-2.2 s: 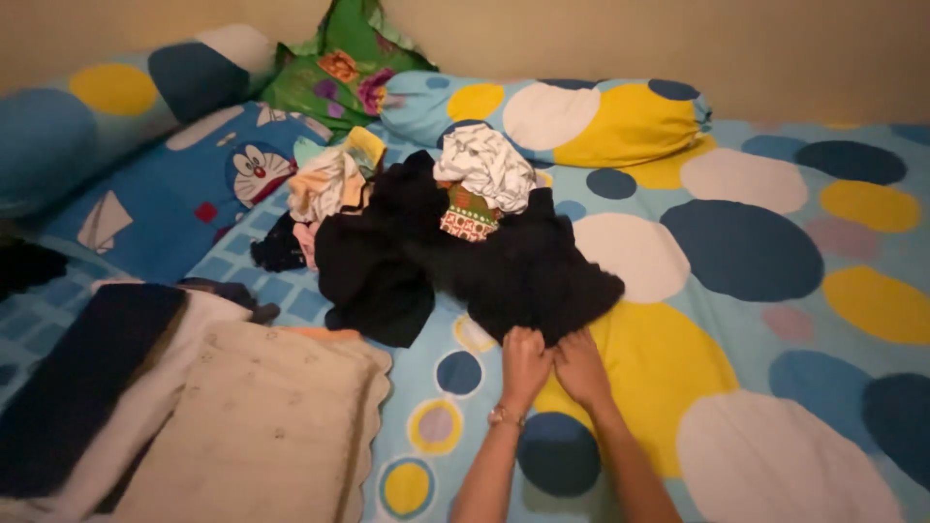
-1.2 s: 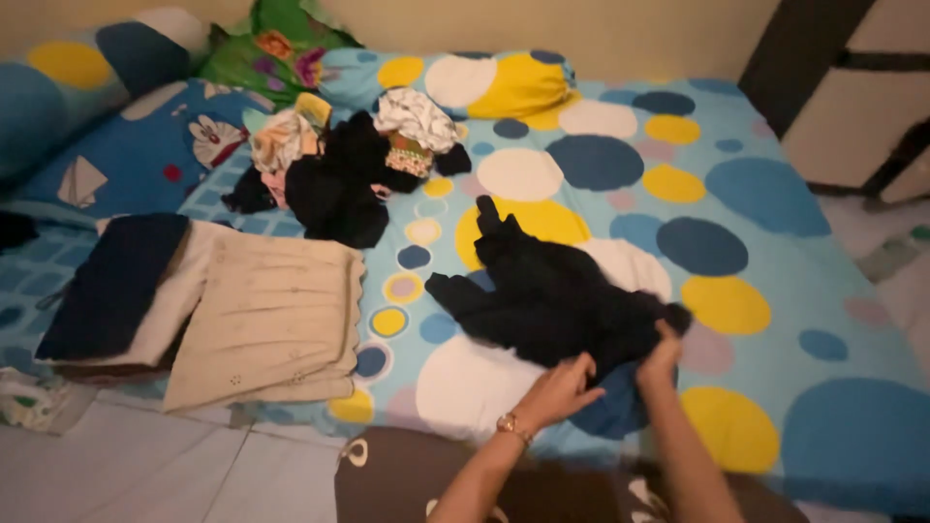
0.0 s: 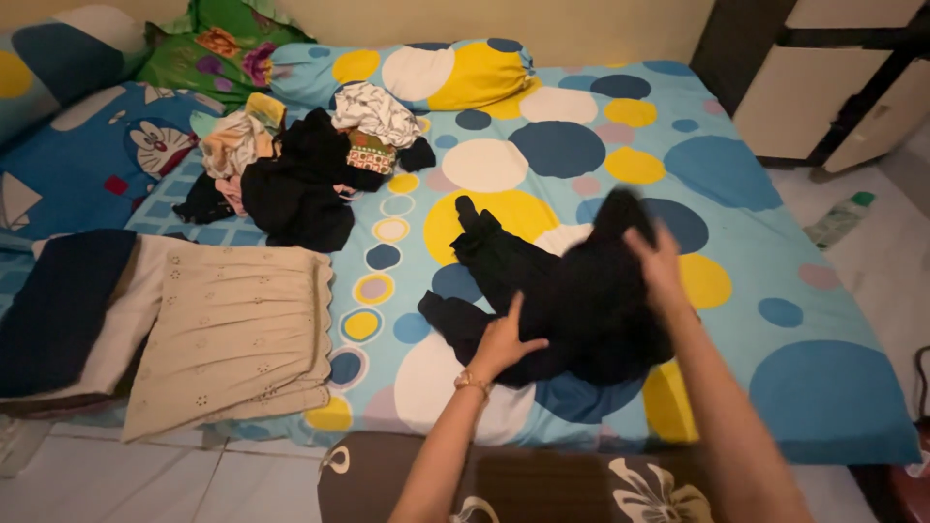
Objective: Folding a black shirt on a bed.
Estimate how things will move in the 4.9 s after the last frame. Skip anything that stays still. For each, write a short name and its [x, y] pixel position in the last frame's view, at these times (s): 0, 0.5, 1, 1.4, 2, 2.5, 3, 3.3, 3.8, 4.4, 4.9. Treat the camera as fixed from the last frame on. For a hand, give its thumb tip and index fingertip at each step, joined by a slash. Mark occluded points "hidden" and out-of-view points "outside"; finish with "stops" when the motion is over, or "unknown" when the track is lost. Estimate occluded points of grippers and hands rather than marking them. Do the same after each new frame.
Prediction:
black long-sleeved button-up shirt: [574, 305] [567, 177] [781, 273] [634, 300] [538, 340] [520, 272] [565, 376] [566, 382] [553, 369] [553, 373] [563, 315]
left hand: [544, 336]/[523, 301] [465, 107]/[469, 108] [553, 214]/[555, 205] [552, 215]/[555, 193] [406, 276]/[417, 271] [249, 200]/[277, 157] [507, 321]/[466, 310] [579, 402]/[573, 370] [416, 254]/[414, 248] [449, 295]/[440, 279] [416, 190]/[415, 190]
right hand: [625, 234]/[634, 218] [890, 25]/outside [742, 45]/outside [631, 237]/[629, 181] [613, 289]/[610, 257] [774, 242]/[871, 228] [650, 315]/[668, 286] [637, 293]/[673, 253] [692, 285]/[679, 269] [655, 265]/[653, 268] [677, 172]/[682, 169]

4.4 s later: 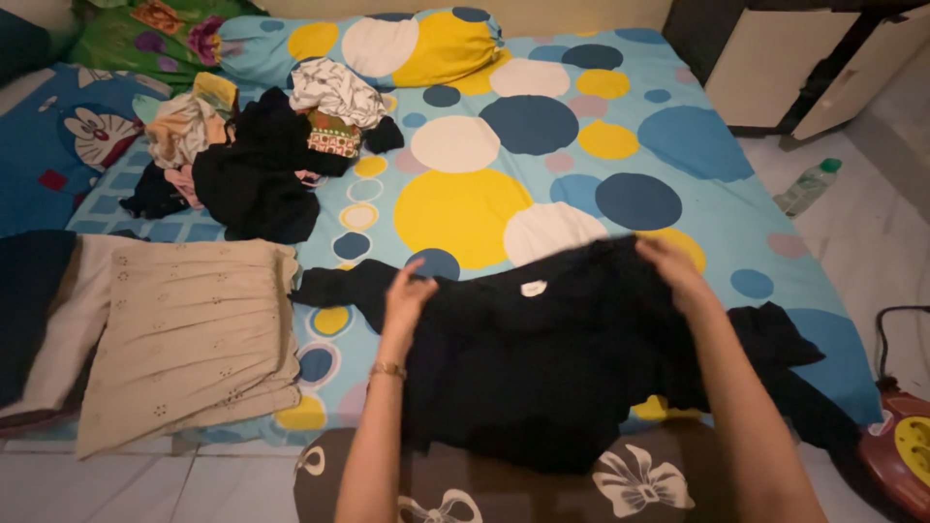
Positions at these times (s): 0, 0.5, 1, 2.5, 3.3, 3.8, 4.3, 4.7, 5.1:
black long-sleeved button-up shirt: [541, 356] [550, 297] [540, 337] [541, 327] stops
left hand: [430, 282]/[420, 265] [389, 171]/[389, 172] [498, 319]/[479, 308] [517, 313]/[515, 314] [517, 319]/[515, 317] [516, 320]/[515, 317] [516, 314]/[515, 313] [524, 278]/[515, 279] [508, 277]/[509, 277]
right hand: [640, 242]/[638, 244] [663, 143]/[668, 141] [554, 312]/[564, 300] [530, 307]/[525, 301] [526, 319]/[527, 315] [524, 319]/[526, 316] [525, 314]/[528, 310] [526, 276]/[529, 271] [525, 275]/[531, 269]

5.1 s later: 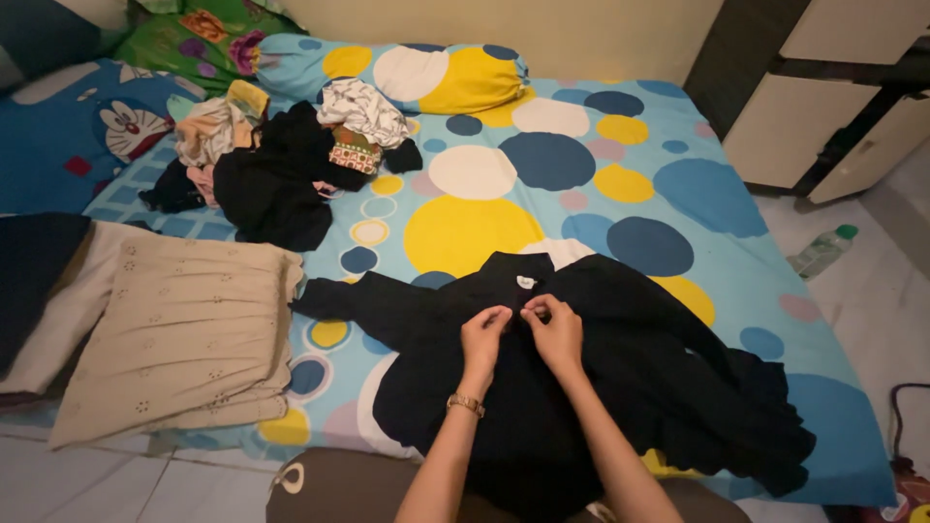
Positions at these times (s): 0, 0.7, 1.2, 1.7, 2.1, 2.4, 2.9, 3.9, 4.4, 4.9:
left hand: [508, 311]/[509, 310] [514, 314]/[511, 311] [522, 311]/[518, 309] [521, 319]/[520, 318] [512, 319]/[516, 321] [515, 317]/[518, 317] [490, 370]/[486, 359] [518, 344]/[515, 343] stops
right hand: [526, 310]/[532, 305] [524, 315]/[527, 311] [526, 309]/[529, 309] [529, 313]/[536, 311] [524, 316]/[534, 301] [530, 318]/[538, 298] [555, 362]/[555, 347] [527, 339]/[532, 338] [527, 344]/[520, 345] [528, 349]/[522, 348]

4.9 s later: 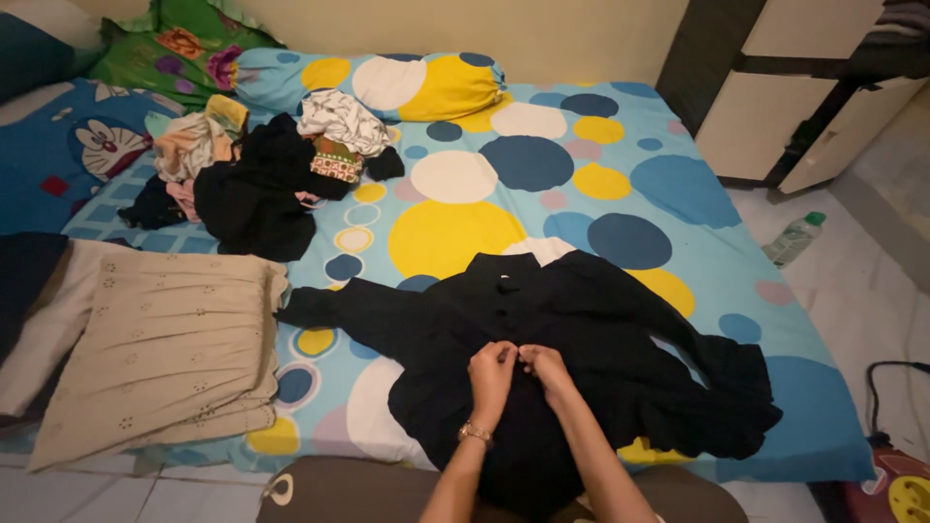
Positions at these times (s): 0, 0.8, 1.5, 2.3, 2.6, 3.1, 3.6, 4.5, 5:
left hand: [513, 345]/[512, 345] [518, 355]/[516, 354] [514, 345]/[510, 349] [520, 353]/[506, 352] [507, 351]/[507, 353] [513, 309]/[517, 316] [503, 348]/[498, 331] [484, 353]/[485, 353] [488, 339]/[489, 333]
right hand: [523, 350]/[516, 350] [518, 345]/[519, 352] [520, 344]/[521, 348] [516, 352]/[522, 345] [519, 352]/[520, 348] [530, 347]/[533, 326] [543, 367]/[544, 356] [528, 350]/[531, 348] [513, 337]/[515, 341]

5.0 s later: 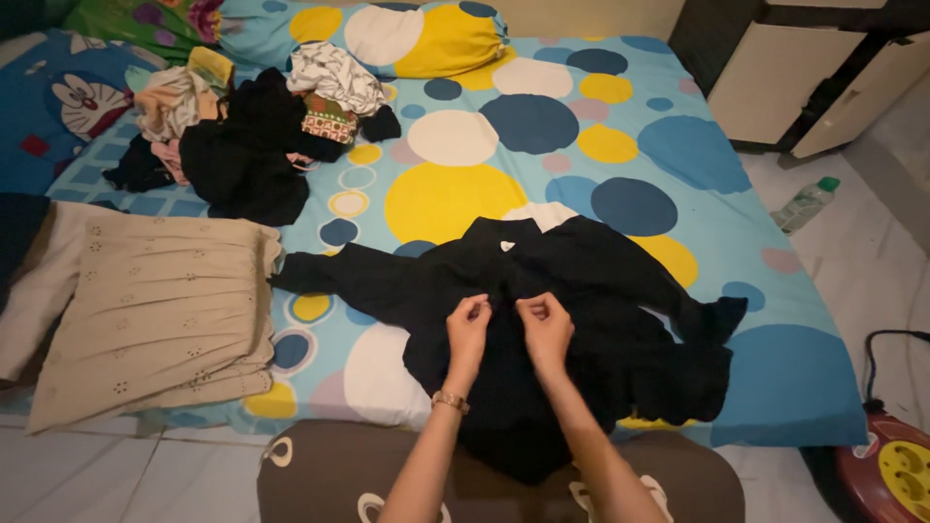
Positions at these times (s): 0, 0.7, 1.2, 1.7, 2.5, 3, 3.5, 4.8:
black long-sleeved button-up shirt: [523, 331] [526, 328] [525, 329] [524, 327] [525, 331] [526, 326] [529, 330] [547, 328]
left hand: [491, 303]/[491, 297] [505, 318]/[504, 313] [503, 316]/[499, 316] [501, 318]/[500, 318] [509, 326]/[507, 328] [513, 314]/[512, 319] [520, 305]/[513, 306] [433, 250]/[440, 235]
right hand: [516, 301]/[518, 305] [516, 316]/[514, 314] [512, 320]/[510, 318] [512, 321]/[510, 319] [516, 320]/[520, 318] [522, 319]/[522, 313] [523, 315]/[535, 308] [641, 286]/[635, 265]

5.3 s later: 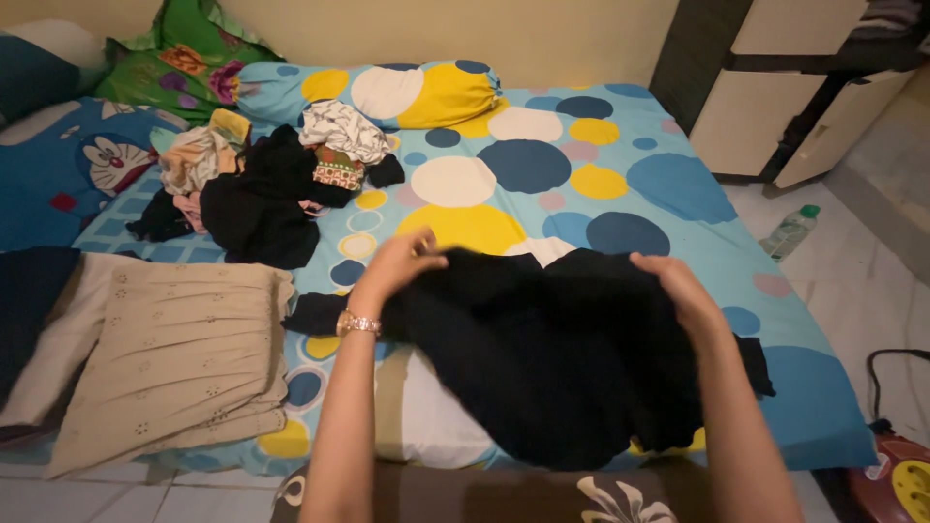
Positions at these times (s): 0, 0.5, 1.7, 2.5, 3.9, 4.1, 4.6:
left hand: [437, 264]/[428, 253] [497, 384]/[495, 362] [517, 336]/[517, 335] [515, 354]/[512, 354] [513, 352]/[513, 357] [507, 352]/[510, 353] [526, 331]/[517, 319]
right hand: [637, 254]/[628, 264] [563, 373]/[558, 357] [529, 342]/[521, 345] [523, 355]/[516, 361] [520, 351]/[519, 357] [518, 352]/[519, 356] [530, 312]/[530, 313]

